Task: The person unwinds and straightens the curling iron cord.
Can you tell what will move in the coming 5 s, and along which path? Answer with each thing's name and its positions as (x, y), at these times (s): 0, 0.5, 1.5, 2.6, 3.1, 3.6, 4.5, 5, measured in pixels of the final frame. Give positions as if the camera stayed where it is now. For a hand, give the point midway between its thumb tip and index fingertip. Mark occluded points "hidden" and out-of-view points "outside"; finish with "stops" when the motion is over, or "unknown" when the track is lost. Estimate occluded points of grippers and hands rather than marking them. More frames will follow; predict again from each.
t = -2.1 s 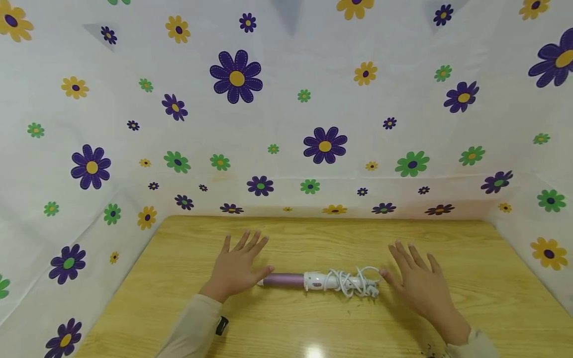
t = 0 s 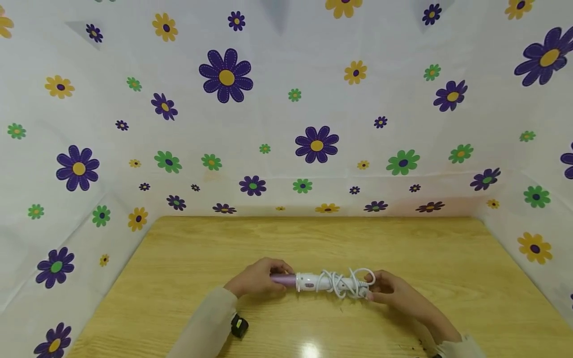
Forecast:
purple and white curling iron with cord: (310, 282) (304, 282) (302, 279) (305, 274) (301, 269) (302, 269) (305, 269) (306, 272)
left hand: (291, 279) (285, 279) (282, 277) (287, 274) (283, 271) (284, 270) stops
right hand: (363, 283) (358, 280) (353, 277) (355, 270) stops

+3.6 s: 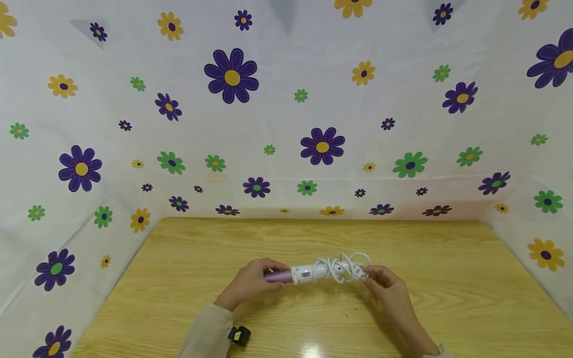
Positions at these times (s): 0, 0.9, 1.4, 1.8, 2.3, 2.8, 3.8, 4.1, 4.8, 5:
right hand: (361, 271) (360, 269) (360, 272) (358, 271) (358, 271) (365, 267) (364, 268) (364, 270) (376, 236) (385, 236)

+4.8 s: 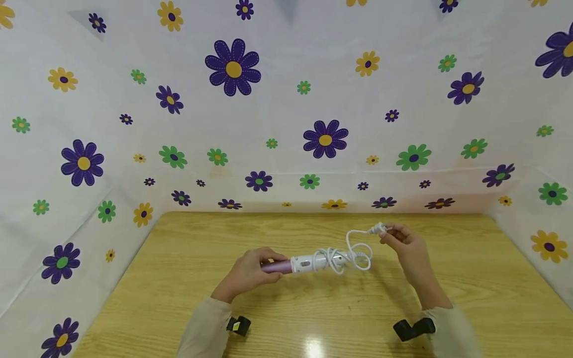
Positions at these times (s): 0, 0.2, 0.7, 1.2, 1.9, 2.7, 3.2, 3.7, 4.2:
purple and white curling iron with cord: (306, 264) (306, 263) (302, 262) (302, 264) (304, 266) (309, 272) stops
right hand: (379, 230) (388, 230) (428, 256) (422, 261) (393, 241) (364, 233) (388, 244) (390, 256) (373, 258)

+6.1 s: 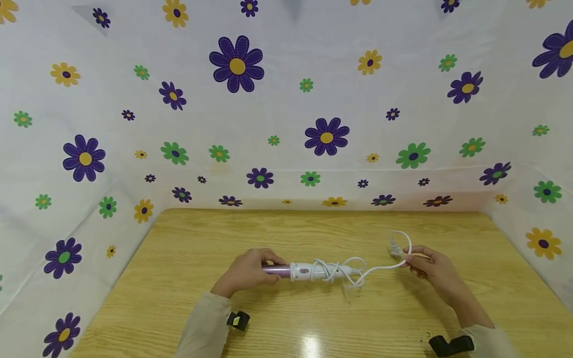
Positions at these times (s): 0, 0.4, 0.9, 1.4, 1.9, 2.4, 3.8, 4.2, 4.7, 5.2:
right hand: (401, 252) (421, 255) (421, 261) (407, 270) (373, 278) (375, 258) (413, 257) (417, 267) (410, 274) (406, 284)

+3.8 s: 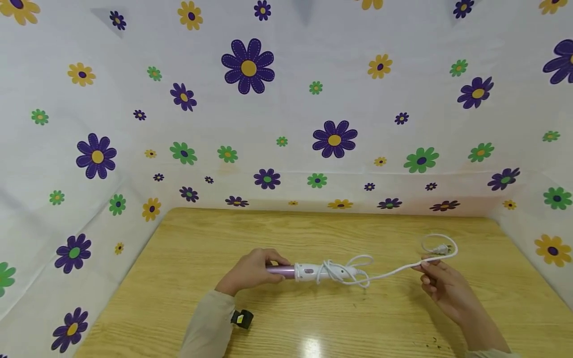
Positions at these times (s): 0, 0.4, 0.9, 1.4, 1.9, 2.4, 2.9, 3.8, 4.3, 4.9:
purple and white curling iron with cord: (310, 271) (310, 273) (311, 276) (309, 273) (310, 274) (311, 276) (314, 281) (314, 287) (310, 278) (308, 277)
left hand: (289, 270) (290, 270) (290, 271) (288, 269) (289, 270) (290, 272) (293, 276) (294, 282) (290, 276) (288, 274)
right hand: (420, 260) (424, 270) (417, 277) (412, 287) (398, 290) (377, 287) (379, 273) (411, 255) (432, 257) (446, 269)

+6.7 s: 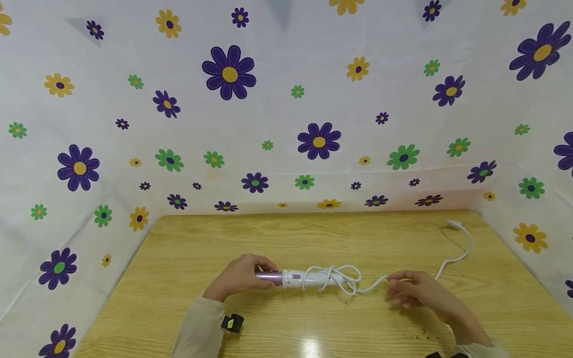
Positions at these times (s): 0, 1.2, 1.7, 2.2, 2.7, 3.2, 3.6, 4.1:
right hand: (388, 277) (371, 274) (369, 261) (368, 251) (405, 263) (413, 284) (410, 287) (392, 270)

